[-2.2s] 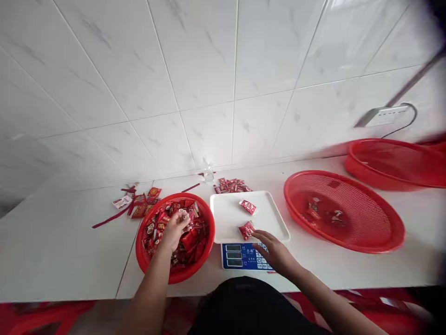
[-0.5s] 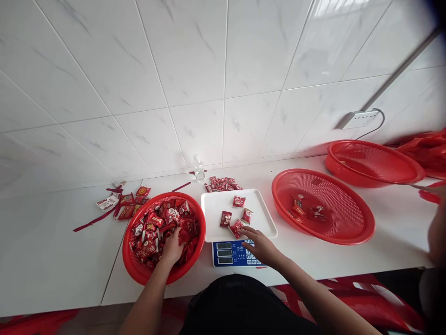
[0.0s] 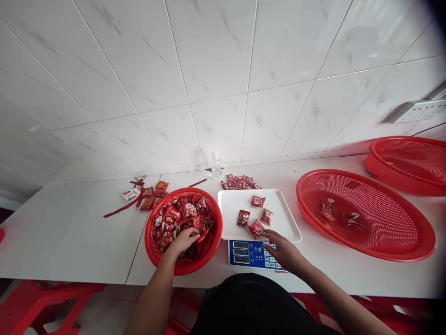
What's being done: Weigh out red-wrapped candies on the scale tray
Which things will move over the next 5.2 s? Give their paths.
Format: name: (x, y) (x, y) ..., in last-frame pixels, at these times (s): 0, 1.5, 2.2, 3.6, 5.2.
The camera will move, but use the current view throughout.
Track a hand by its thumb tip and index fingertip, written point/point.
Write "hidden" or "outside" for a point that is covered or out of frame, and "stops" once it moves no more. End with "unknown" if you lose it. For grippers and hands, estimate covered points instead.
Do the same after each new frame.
left hand: (202, 236)/(201, 236) (242, 215)/(241, 210) (248, 226)/(250, 219) (199, 232)/(193, 221) (195, 236)/(194, 235)
right hand: (263, 243)/(257, 234) (265, 243)/(257, 233) (262, 246)/(252, 232) (263, 235)/(258, 223) (269, 243)/(263, 235)

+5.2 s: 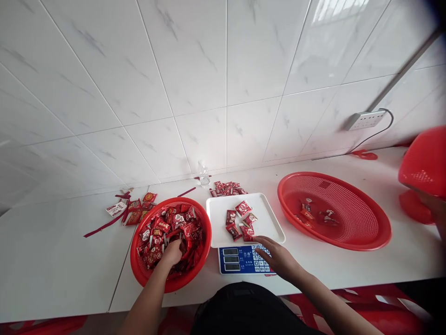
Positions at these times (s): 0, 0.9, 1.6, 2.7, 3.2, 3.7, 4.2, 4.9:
red candy packet: hidden (241, 243) (248, 231) hidden hidden (250, 234) stops
left hand: (185, 248)/(184, 248) (232, 242)/(231, 239) (202, 243)/(204, 238) (200, 241)/(198, 234) (201, 245)/(194, 234) (194, 244)/(195, 243) (177, 233)/(177, 238) (181, 252)/(187, 234)
right hand: (256, 247)/(250, 240) (245, 239)/(250, 249) (251, 243)/(244, 237) (242, 225)/(242, 212) (235, 228)/(235, 215) (252, 242)/(249, 230) (252, 243)/(247, 233) (252, 246)/(248, 236)

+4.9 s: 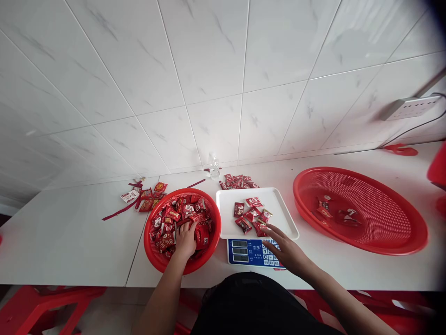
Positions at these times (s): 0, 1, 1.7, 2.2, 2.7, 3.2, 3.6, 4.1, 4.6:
red candy packet: (261, 228) (261, 228) (261, 228) (261, 228) (261, 228) (261, 228) (261, 228) (261, 227) (249, 229)
dark red candy packet with white emblem: hidden hidden (201, 229) (223, 233) (247, 248) (244, 248) (237, 243) (222, 236) (233, 239)
left hand: (191, 240)/(197, 223) (204, 228)/(209, 226) (201, 230)/(205, 225) (222, 236)/(224, 231) (254, 250)/(251, 249) (252, 249)/(249, 250) (238, 236)/(235, 239) (223, 229)/(219, 227) (231, 232)/(232, 230)
right hand: (264, 240)/(259, 230) (263, 241)/(258, 232) (266, 243)/(260, 233) (259, 247)/(253, 238) (250, 254)/(258, 262) (250, 256)/(253, 265) (254, 251)/(259, 263) (262, 231)/(263, 228) (250, 239)/(249, 231)

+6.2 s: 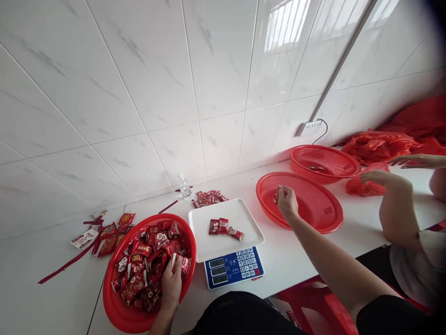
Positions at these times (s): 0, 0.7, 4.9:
dark red candy packet with white emblem: (183, 264) (182, 265) (188, 278)
left hand: (180, 257)/(181, 255) (181, 258)/(181, 255) (186, 273)/(176, 262)
right hand: (278, 188)/(279, 186) (212, 236)/(206, 228) unknown

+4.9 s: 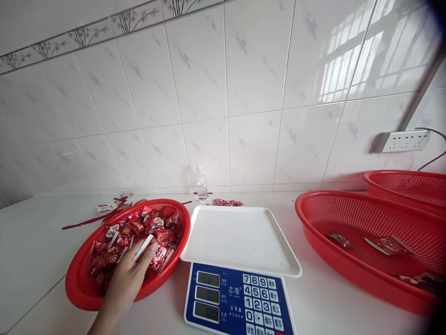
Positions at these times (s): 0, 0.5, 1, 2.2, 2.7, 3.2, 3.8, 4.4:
dark red candy packet with white emblem: (157, 255) (156, 256) outside (227, 245) (228, 238) stops
red patterned candy packet: hidden hidden (221, 304) (243, 239) (243, 239) (243, 239) hidden hidden
bright red candy packet: hidden hidden hidden hidden hidden (168, 240) (167, 232) (162, 232)
left hand: (157, 243)/(155, 234) (153, 240)/(153, 234) (209, 307)/(221, 289) (222, 236)/(224, 223) (168, 240)/(172, 236) (166, 250)/(171, 234) (164, 236)/(171, 227) (160, 231)/(168, 219)

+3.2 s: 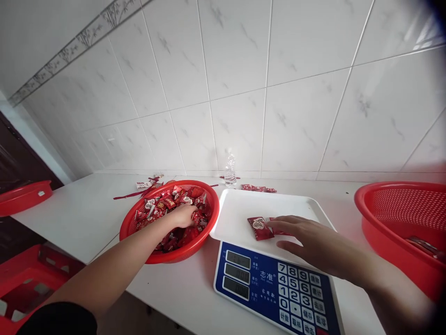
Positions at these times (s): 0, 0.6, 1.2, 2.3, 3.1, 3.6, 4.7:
red patterned candy packet: (277, 225) hidden hidden hidden (294, 221) stops
bright red candy packet: (197, 217) (197, 209) (192, 209) hidden (190, 211) (198, 196) (270, 216)
left hand: (195, 225)/(199, 212) (194, 212)/(200, 206) (190, 208)/(197, 198) unknown
right hand: (277, 240)/(263, 228) (276, 242)/(258, 232) (280, 237)/(260, 224) (281, 234)/(263, 224) (291, 220)/(287, 217) (294, 216)/(289, 205) (292, 221)/(281, 213)

